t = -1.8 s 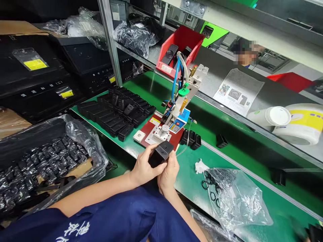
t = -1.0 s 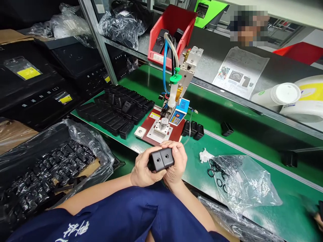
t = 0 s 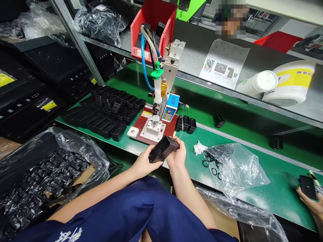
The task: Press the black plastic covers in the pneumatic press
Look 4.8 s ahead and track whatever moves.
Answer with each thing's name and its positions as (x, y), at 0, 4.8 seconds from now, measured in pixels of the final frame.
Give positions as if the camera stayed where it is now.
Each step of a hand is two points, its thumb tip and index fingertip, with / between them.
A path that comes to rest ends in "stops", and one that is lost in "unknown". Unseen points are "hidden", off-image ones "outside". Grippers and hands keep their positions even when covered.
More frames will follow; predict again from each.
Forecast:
black plastic box housing: (164, 149) (140, 91)
left hand: (161, 162)/(160, 148) (79, 163)/(82, 161)

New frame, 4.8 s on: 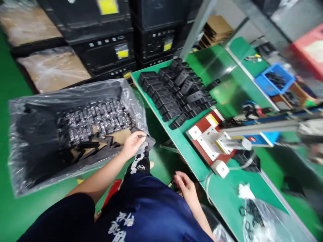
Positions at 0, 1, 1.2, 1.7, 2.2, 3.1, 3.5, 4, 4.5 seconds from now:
flat ribbed black cover: (144, 138) (268, 152) (260, 146) (258, 146) (257, 150) (257, 150) (252, 144) (254, 142) (257, 148)
left hand: (145, 138)/(145, 136) (254, 142)/(253, 137) (246, 142)/(246, 137) (241, 141)/(244, 138) (227, 135)/(227, 125) (218, 169)/(217, 169) (212, 154)/(217, 152) (238, 156)/(253, 153) (234, 152)/(249, 148)
right hand: (176, 177)/(174, 173) (257, 159)/(264, 150) (257, 155)/(258, 145) (255, 154)/(254, 146) (246, 188)/(247, 186) (268, 171)/(262, 164) (260, 152)/(252, 148) (257, 156)/(256, 147) (258, 168)/(260, 158)

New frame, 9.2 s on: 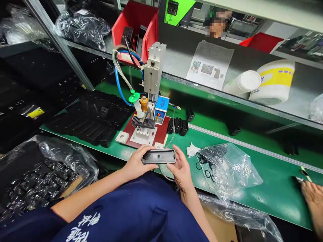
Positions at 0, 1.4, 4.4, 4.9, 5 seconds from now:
black plastic box housing: (159, 157) (144, 121) hidden (140, 125) (145, 123)
left hand: (157, 166)/(156, 151) (138, 113)/(142, 112) unknown
right hand: (168, 165)/(172, 147) (145, 126)/(152, 118) unknown

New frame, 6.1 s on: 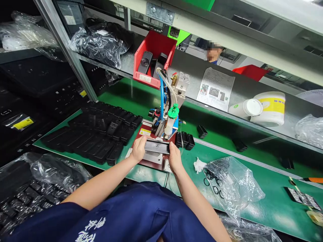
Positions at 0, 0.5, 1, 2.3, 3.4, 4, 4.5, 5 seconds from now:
flat ribbed black cover: hidden hidden hidden (151, 172) (169, 162) (172, 163) hidden hidden
black plastic box housing: (157, 147) (159, 163) (155, 169) (164, 172) (184, 169) (178, 167) (167, 175) (164, 185)
left hand: (146, 135)/(152, 141) (149, 153)/(156, 154) (156, 174)/(151, 162) (156, 183)/(157, 166) (167, 174)/(168, 165) (169, 179)/(177, 174) (163, 185)/(167, 165) (160, 195)/(168, 174)
right hand: (170, 141)/(164, 145) (170, 155)/(165, 161) unknown

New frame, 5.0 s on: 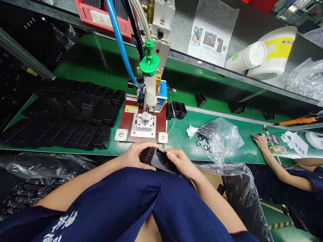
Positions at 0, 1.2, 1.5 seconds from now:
black plastic box housing: (158, 160) (152, 131) (157, 137)
right hand: (166, 151)/(170, 163) (151, 140)/(158, 134) (162, 137)/(159, 137)

